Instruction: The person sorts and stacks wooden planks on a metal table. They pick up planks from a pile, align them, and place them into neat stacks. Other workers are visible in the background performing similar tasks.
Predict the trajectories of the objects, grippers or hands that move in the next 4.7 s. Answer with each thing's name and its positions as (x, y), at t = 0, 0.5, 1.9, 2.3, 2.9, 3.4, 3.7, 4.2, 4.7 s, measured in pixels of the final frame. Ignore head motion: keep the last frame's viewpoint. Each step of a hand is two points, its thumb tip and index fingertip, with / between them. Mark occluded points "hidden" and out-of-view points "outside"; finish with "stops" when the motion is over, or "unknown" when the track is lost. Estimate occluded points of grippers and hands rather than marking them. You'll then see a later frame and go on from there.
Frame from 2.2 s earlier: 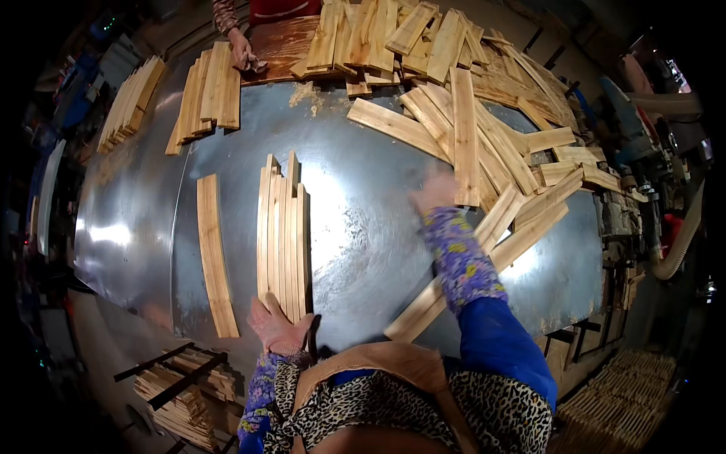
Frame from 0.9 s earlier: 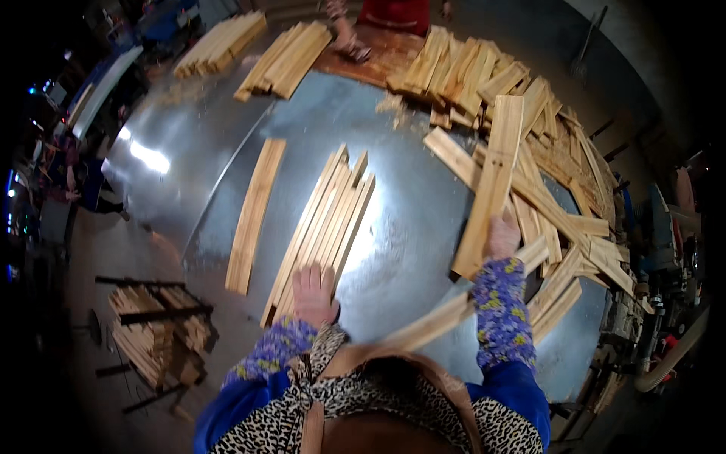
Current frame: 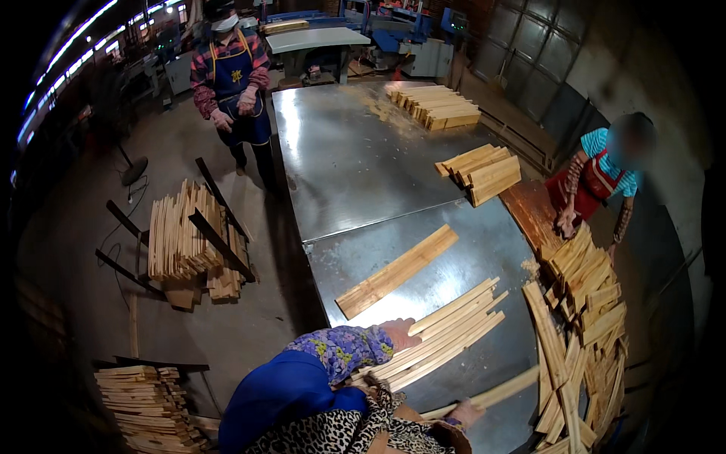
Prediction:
bundle of pale planks: (437, 338) (437, 338) (430, 321) (443, 319) (426, 294) stops
pale wooden plank: (488, 398) (476, 338) hidden hidden hidden hidden hidden hidden hidden
pale wooden plank: hidden hidden (554, 344) (554, 344) (516, 264) (503, 308) (501, 339) (482, 346) hidden
long knotty plank: (548, 339) (548, 339) (548, 339) (548, 339) (548, 339) (487, 324) (476, 358) (441, 349) (481, 308)
left hand: (421, 340)/(411, 322) (449, 319)/(443, 304) (379, 327)/(388, 313) (406, 335)/(393, 312) (386, 350)/(381, 311) (392, 348)/(390, 312) (400, 348)/(405, 313) (418, 364)/(415, 360) (457, 330)/(457, 329)
right hand: (467, 400)/(477, 402) (472, 330)/(466, 338) (412, 370)/(425, 356) (426, 354)/(439, 344) (519, 317)/(542, 294) (479, 364)/(506, 351) (488, 362)/(476, 362) (439, 370)/(436, 368) (419, 355)/(407, 352)

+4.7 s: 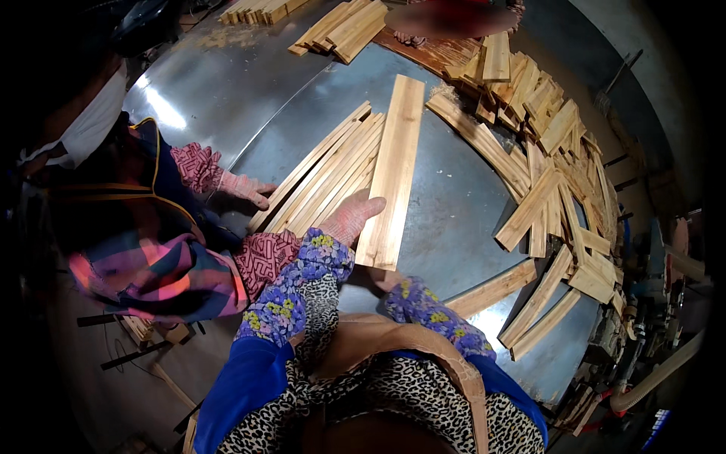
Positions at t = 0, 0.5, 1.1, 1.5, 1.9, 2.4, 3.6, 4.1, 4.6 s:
long knotty plank: (392, 170) (428, 181) (404, 202) (402, 172) (385, 191) (377, 193) (365, 63) (335, 86) (335, 86)
short brownish plank: (529, 210) (529, 210) (531, 204) (483, 188) (431, 197) (387, 204) (376, 59) (363, 59) (363, 59)
dark-streaked plank: hidden hidden hidden hidden hidden hidden (548, 205) (506, 172) (441, 128)
left hand: (382, 207)/(387, 202) (419, 225)/(408, 210) (377, 251)/(378, 248) (382, 207)/(389, 211) (363, 241)/(369, 233) (365, 260)/(364, 253) (356, 74)/(342, 77) (379, 220)/(377, 198) (373, 224)/(372, 202)
right hand: (373, 244)/(364, 246) (417, 227)/(399, 227) (496, 229)/(525, 229) (471, 238)/(464, 221) (427, 233)/(423, 218) (376, 255)/(378, 244) (404, 269)/(417, 251) (495, 195)/(511, 169) (465, 175)/(479, 149)

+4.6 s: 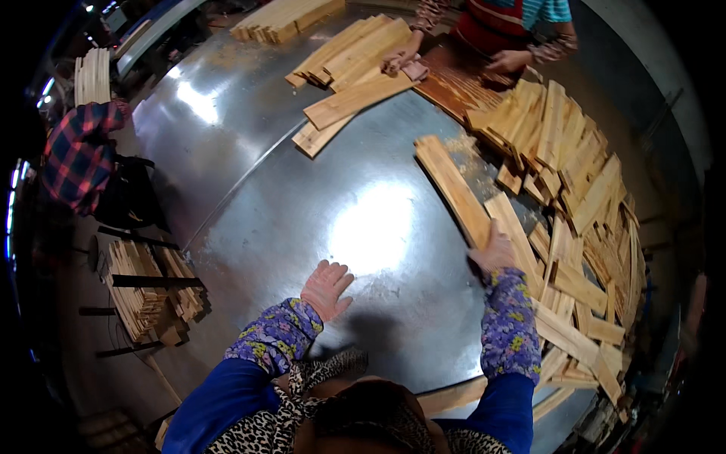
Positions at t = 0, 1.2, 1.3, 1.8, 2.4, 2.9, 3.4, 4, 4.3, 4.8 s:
dark-streaked plank: (451, 191) (277, 233) (265, 228) stops
golden wooden plank: (513, 238) (384, 289) (385, 286) (364, 249) (342, 252) (333, 257) (363, 259) (368, 254) (376, 254) (375, 256)
tan wooden plank: hidden (553, 326) (553, 326) (553, 326) (452, 254) (401, 241) (332, 287) (383, 265) (387, 271) (388, 274)
pale plank with dark knot: hidden (469, 309) (469, 309) (469, 309) (469, 309) (429, 310) (378, 272) stops
pale wooden plank: hidden (506, 241) (506, 241) (506, 241) (506, 241) (506, 241) (506, 241) (508, 232) (442, 278) (392, 282)
left hand: (349, 299)/(351, 275) (245, 289)/(267, 297) (240, 306)/(261, 315) (312, 316)/(311, 293) (305, 287)/(312, 278) (307, 299)/(310, 288) (336, 335)/(328, 306) (333, 344)/(329, 312) (341, 339)/(331, 308) (341, 349)/(330, 309)
right hand: (473, 252)/(497, 220) (377, 295)/(382, 293) (372, 292)/(381, 292) (480, 281)/(489, 258) (488, 317)/(498, 277) (429, 251)/(445, 231) (341, 311)/(375, 297) (513, 277)/(531, 250) (430, 277)/(441, 271) (512, 311)/(535, 305)

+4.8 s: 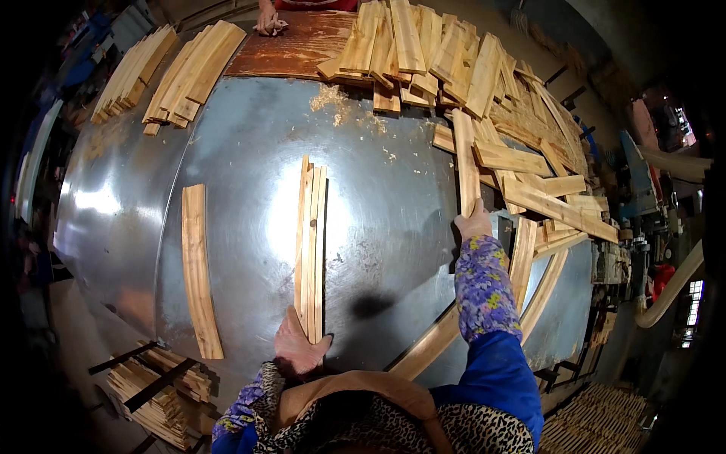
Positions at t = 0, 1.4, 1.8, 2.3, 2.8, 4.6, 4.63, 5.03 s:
brownish wooden plank: (429, 344) hidden (475, 292) (358, 322) (300, 333) hidden hidden hidden
tan wooden plank: hidden hidden hidden hidden hidden (393, 159) (388, 155) (394, 217)
bundle of knotty planks: hidden (302, 262) (310, 259) (305, 274) (275, 283) (295, 257) stops
left hand: (327, 340)/(295, 311) (298, 337)/(289, 305) (302, 329)/(296, 300) (301, 331)/(290, 306) (251, 322)/(282, 314) (302, 343)/(282, 320) (302, 343)/(280, 320) (304, 341)/(271, 308)
right hand: (460, 218)/(479, 202) (466, 177)/(482, 168) (448, 298)/(476, 296) (392, 263)/(369, 265) (349, 264)/(320, 252) (415, 197)/(419, 162) (422, 196)/(424, 161) (403, 220)/(391, 214)

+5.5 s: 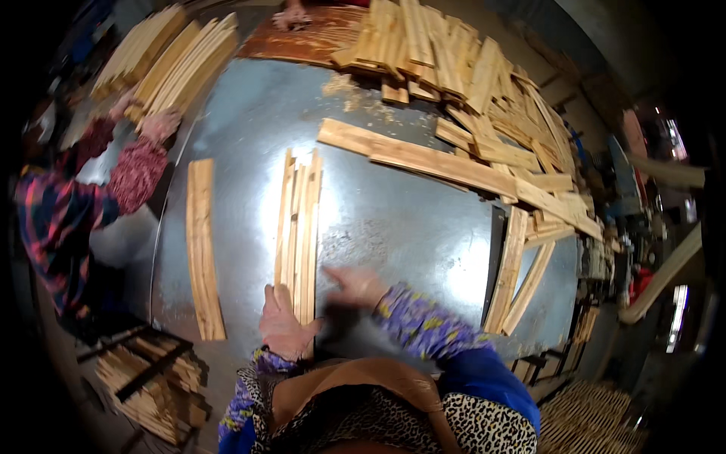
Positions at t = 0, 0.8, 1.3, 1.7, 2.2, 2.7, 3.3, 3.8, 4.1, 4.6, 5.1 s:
pair of tan planks: (420, 159) (387, 235) (326, 257) (324, 230) hidden hidden hidden hidden hidden hidden hidden
pale wooden plank: hidden (379, 176) (379, 176) (379, 176) (320, 135) (363, 237) (330, 246) (330, 246) (330, 246) hidden hidden
knotty wooden plank: hidden hidden hidden hidden hidden hidden (461, 171) (461, 171) (354, 132) (354, 180) (374, 214)
bundle of knotty planks: (295, 233) (295, 233) (311, 257) (299, 242) stops
left hand: (323, 321)/(282, 283) (318, 318)/(282, 282) (327, 312)/(286, 278) (330, 317)/(296, 283) (328, 320)/(296, 288) (331, 315)/(294, 280) (329, 317)/(288, 281) (335, 317)/(301, 281) (334, 323)/(305, 290) (309, 322)/(279, 288) (311, 323)/(279, 286)
right hand: (340, 280)/(335, 265) (404, 232)/(378, 237) (322, 283)/(337, 263) (384, 209)/(393, 180) (357, 182)/(367, 154) (360, 258)/(353, 257) (381, 216)/(416, 209) (392, 194)/(414, 167) (410, 165)/(416, 131) (365, 237)/(396, 206) (380, 250)/(393, 240)

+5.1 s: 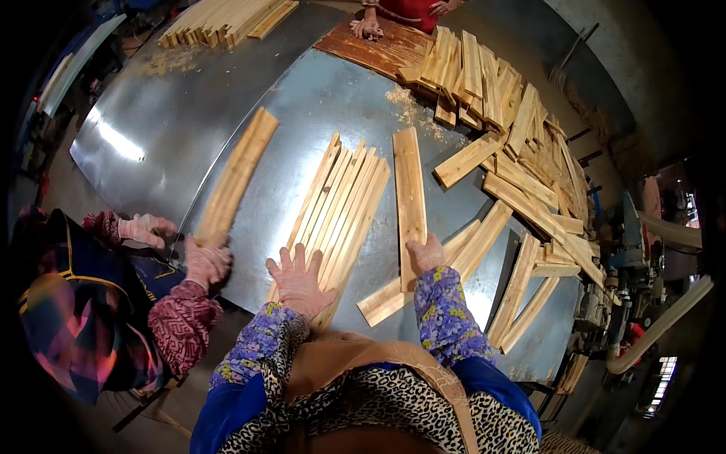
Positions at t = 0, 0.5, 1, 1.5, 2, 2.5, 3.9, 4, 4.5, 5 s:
knotty wooden plank: (411, 207) (409, 198) (280, 174) (307, 207) hidden hidden hidden hidden hidden hidden
bundle of knotty planks: (336, 225) (336, 225) (336, 225) (328, 218) (368, 70) (265, 217) (247, 160) stops
golden wooden plank: hidden hidden hidden hidden hidden (453, 129) (442, 101) (448, 109) (412, 149) (409, 213)
pale knotty plank: hidden hidden hidden hidden hidden (514, 189) (454, 150) (449, 156) (449, 215) (447, 235)
tan wooden plank: hidden hidden hidden hidden hidden (467, 177) (467, 177) (455, 178) (470, 245) (466, 263)
pale wooden plank: hidden hidden hidden hidden hidden hidden (396, 123) (396, 123) (428, 179) (431, 203)
left hand: (336, 290)/(314, 250) (392, 195)/(391, 192) (285, 166)/(284, 159) (320, 217)/(306, 205) (310, 123)/(282, 72) (234, 240)/(233, 215) (387, 131)/(384, 107) (393, 122)/(391, 98) (349, 207)/(335, 176) (341, 266)/(335, 238)
right hand: (409, 241)/(420, 236) (420, 249)/(392, 253) (398, 241)/(390, 240) (343, 214)/(347, 212) (342, 129)/(367, 108) (278, 264)/(288, 228) (441, 173)/(459, 151) (437, 182)/(454, 159) (462, 228)/(469, 208) (612, 304)/(613, 304)

